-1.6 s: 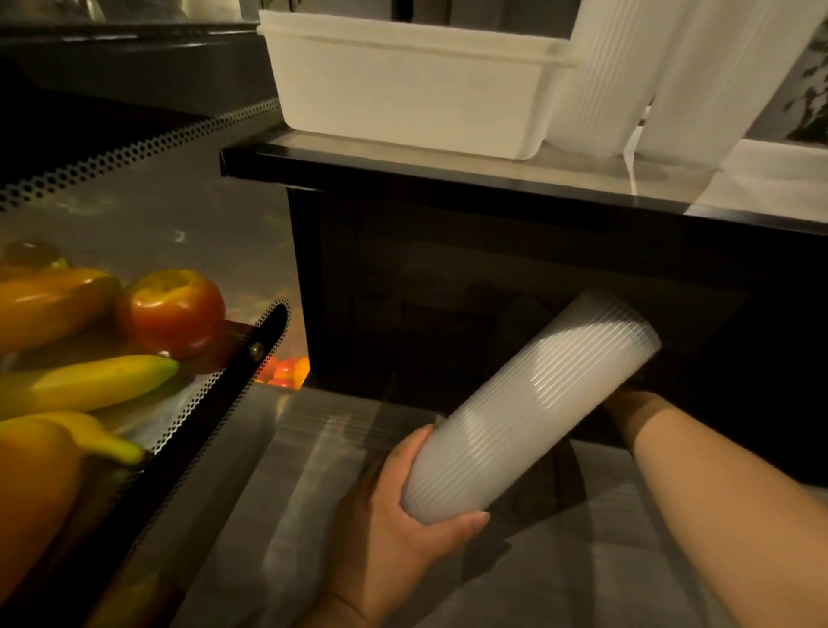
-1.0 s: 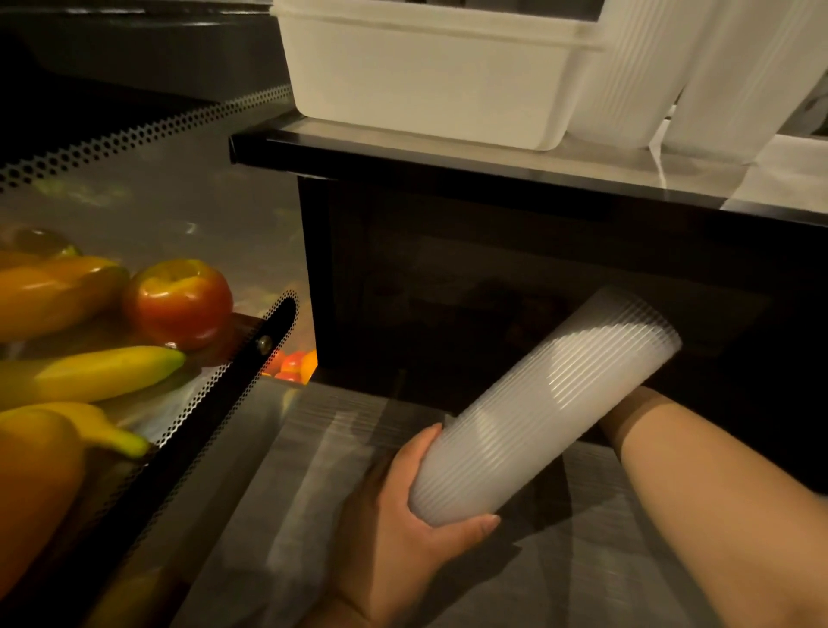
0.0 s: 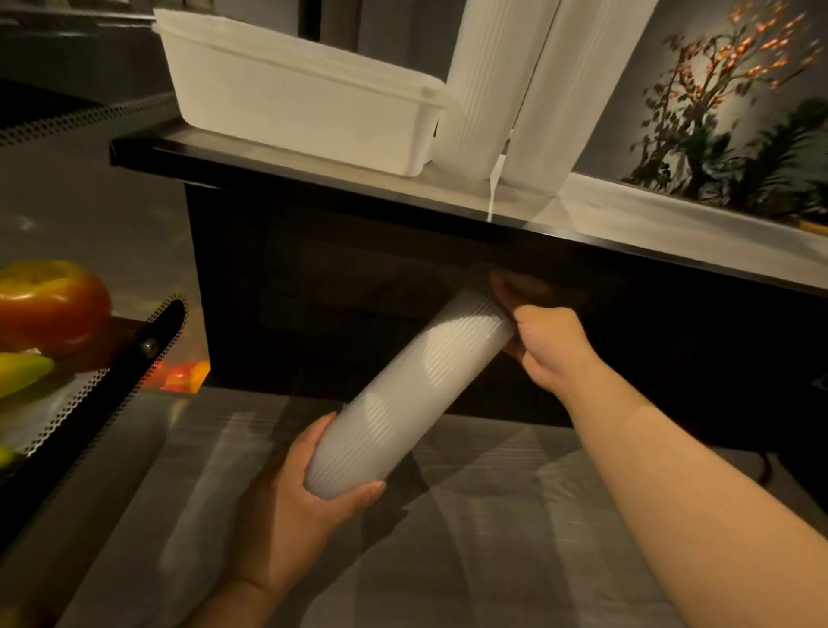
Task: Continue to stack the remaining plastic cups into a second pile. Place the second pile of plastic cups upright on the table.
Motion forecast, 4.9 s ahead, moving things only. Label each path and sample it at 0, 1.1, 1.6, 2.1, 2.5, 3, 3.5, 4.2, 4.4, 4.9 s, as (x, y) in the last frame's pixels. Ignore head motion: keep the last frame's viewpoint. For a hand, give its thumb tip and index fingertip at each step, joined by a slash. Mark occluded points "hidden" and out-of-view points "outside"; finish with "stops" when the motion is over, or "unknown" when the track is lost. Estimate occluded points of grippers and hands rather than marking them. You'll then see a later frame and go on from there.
stack of ribbed translucent plastic cups: (408, 395) (335, 359) (294, 345) (376, 385) (415, 413) (422, 427) (427, 429) (404, 433) (412, 448) (668, 157)
single clear ribbed plastic cup: hidden hidden hidden hidden (560, 316) (564, 365) (543, 352) hidden hidden hidden
left hand: (379, 496)/(337, 412) (333, 461)/(297, 418) (315, 456)/(281, 408) (352, 490)/(322, 414) (375, 516)/(337, 447) (374, 520)/(343, 446) (380, 521)/(345, 451) (332, 476)/(322, 445) (326, 447)/(330, 451) (668, 412)/(532, 267)

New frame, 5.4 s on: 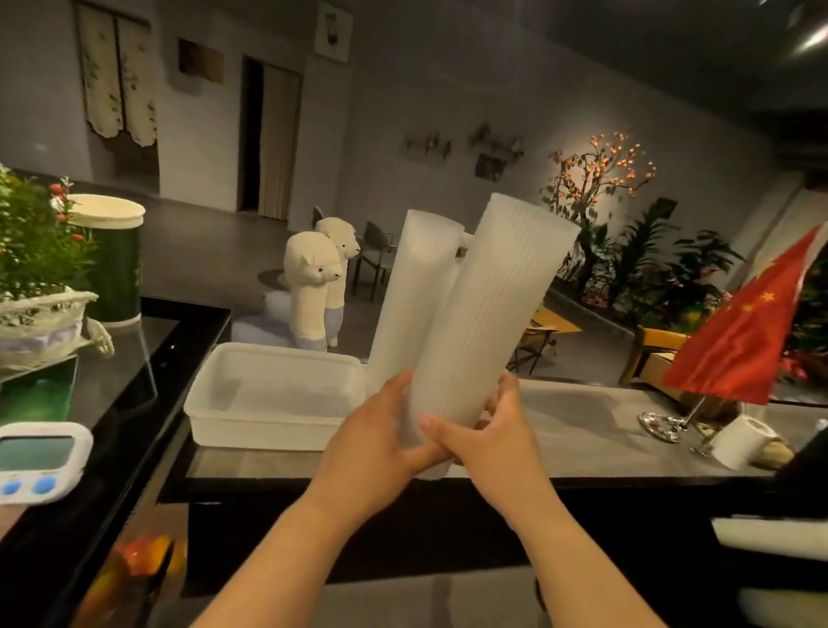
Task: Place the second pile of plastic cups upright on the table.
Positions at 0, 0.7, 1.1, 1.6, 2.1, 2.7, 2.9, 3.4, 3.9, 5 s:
stack of ribbed translucent plastic cups: (485, 330) (454, 371) (456, 366) (457, 367) (460, 368) (457, 369) (457, 370) (459, 367) (464, 369) (490, 336)
tall stack of translucent plastic cups: (409, 304) (409, 304) (409, 315) (393, 263) (257, 281) (243, 286) (245, 275) stops
stack of ribbed translucent plastic cups: (458, 269) (458, 269) (458, 269) (458, 269) (458, 269) (458, 269) (458, 269) (458, 269) (458, 269) (312, 291)
left hand: (464, 440)/(425, 362) (389, 343)/(360, 291) (423, 345)/(386, 282) (421, 289)/(378, 240) (291, 308)/(239, 256) (278, 314)/(217, 255) (322, 285)/(268, 220) (414, 345)/(419, 294) (445, 366)/(455, 314) (326, 336)/(283, 294)
right hand: (421, 417)/(484, 354) (406, 420)/(453, 392) (412, 417)/(466, 398) (414, 421)/(465, 402) (416, 421)/(466, 406) (416, 421)/(467, 405) (412, 420)/(465, 405) (416, 420)/(470, 402) (416, 422)/(469, 404) (408, 379)/(449, 371)

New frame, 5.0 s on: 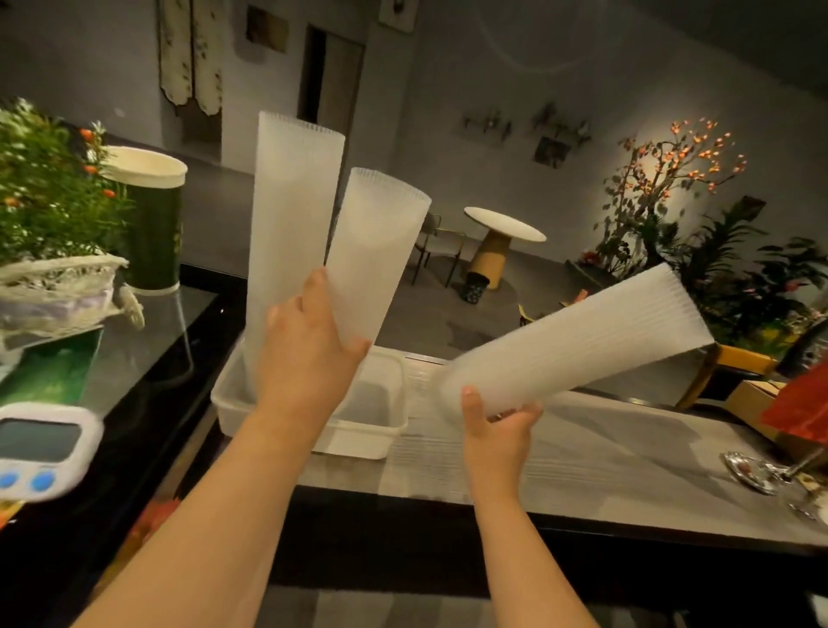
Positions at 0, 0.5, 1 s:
stack of ribbed translucent plastic cups: (569, 350) (438, 280) (387, 307)
stack of ribbed translucent plastic cups: (362, 278) (340, 296) (339, 302)
left hand: (373, 331)/(328, 276) (350, 359)/(293, 297) (349, 363)/(290, 296)
right hand: (462, 389)/(510, 385) (382, 353)/(419, 336) (355, 379)/(391, 357)

